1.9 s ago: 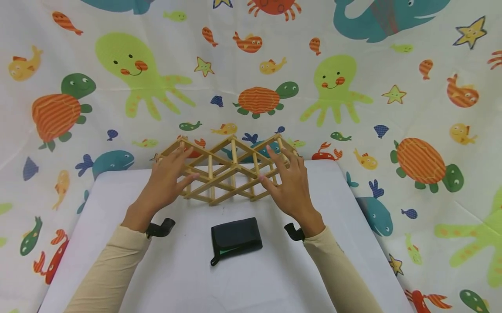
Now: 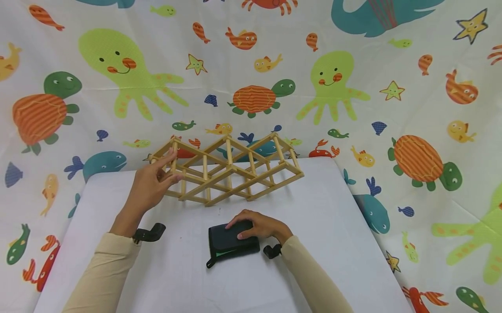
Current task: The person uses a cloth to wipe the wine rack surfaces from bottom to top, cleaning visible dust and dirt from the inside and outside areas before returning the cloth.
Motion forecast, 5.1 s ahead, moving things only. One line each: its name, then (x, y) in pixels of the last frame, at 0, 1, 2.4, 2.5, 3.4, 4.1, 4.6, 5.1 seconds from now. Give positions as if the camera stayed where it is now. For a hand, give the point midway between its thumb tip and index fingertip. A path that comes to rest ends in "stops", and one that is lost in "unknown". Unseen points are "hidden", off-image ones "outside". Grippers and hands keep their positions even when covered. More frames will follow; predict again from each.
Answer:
dark folded cloth: (234, 240) (235, 241) (282, 179) (277, 184) (277, 186) (265, 204) (293, 178) (301, 181)
right hand: (228, 235) (227, 241) (279, 173) (273, 178) (273, 181) (262, 194) (293, 171) (300, 174)

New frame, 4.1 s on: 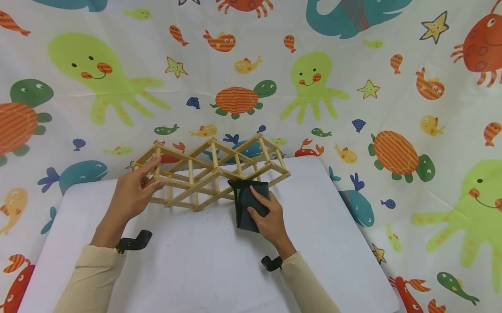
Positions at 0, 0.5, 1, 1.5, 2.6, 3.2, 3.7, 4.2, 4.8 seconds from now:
dark folded cloth: (251, 205) (278, 177) (286, 180) (298, 182) (285, 194) (268, 205) (266, 206) (252, 213) (229, 189)
right hand: (248, 195) (278, 170) (284, 173) (295, 176) (284, 187) (267, 194) (267, 194) (247, 203) (224, 181)

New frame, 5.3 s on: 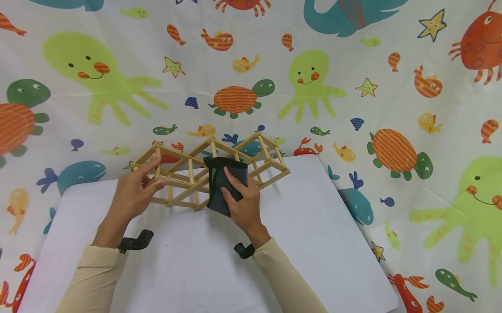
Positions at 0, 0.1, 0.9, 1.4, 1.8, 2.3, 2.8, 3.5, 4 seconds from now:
dark folded cloth: (227, 186) (229, 188) (245, 195) (227, 190) (205, 208) (204, 206) (212, 196) (199, 210) (200, 211)
left hand: (158, 168) (158, 169) (158, 169) (153, 158) (158, 160) stops
right hand: (221, 179) (222, 180) (237, 185) (219, 183) (198, 198) (196, 197) (201, 188) (192, 201) (191, 201)

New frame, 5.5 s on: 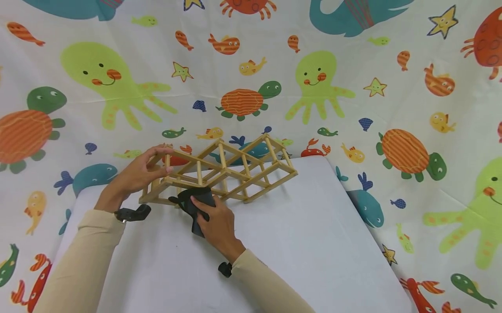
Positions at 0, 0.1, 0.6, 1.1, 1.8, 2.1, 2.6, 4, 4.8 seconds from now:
dark folded cloth: (198, 210) (197, 212) (204, 209) (175, 208) (171, 206) (164, 223) (159, 226) (166, 225) (178, 226)
right hand: (187, 205) (187, 205) (194, 204) (165, 205) (159, 202) (153, 217) (148, 222) (156, 221) (167, 221)

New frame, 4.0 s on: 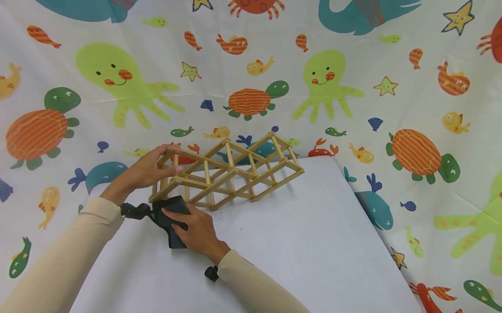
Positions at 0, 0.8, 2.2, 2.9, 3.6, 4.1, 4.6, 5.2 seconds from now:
dark folded cloth: (173, 222) (185, 223) (200, 222) (204, 221) (212, 213) (214, 212) (203, 220) (218, 212)
right hand: (163, 218) (174, 218) (194, 213) (197, 210) (205, 203) (205, 203) (195, 213) (212, 203)

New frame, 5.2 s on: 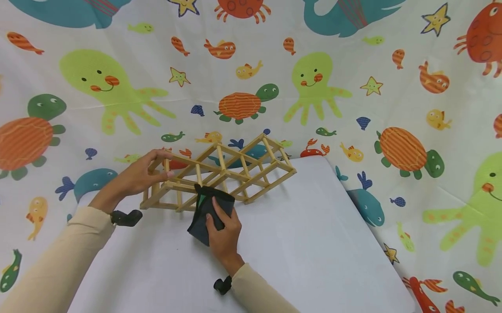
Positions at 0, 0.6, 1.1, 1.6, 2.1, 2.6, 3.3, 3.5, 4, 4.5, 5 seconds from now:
dark folded cloth: (211, 216) (221, 213) (225, 212) (221, 219) (228, 211) (225, 210) (248, 205) (240, 216) (232, 220) (237, 218) (261, 201)
right hand: (204, 207) (212, 204) (216, 203) (211, 211) (219, 204) (215, 203) (241, 197) (235, 205) (227, 210) (233, 207) (256, 193)

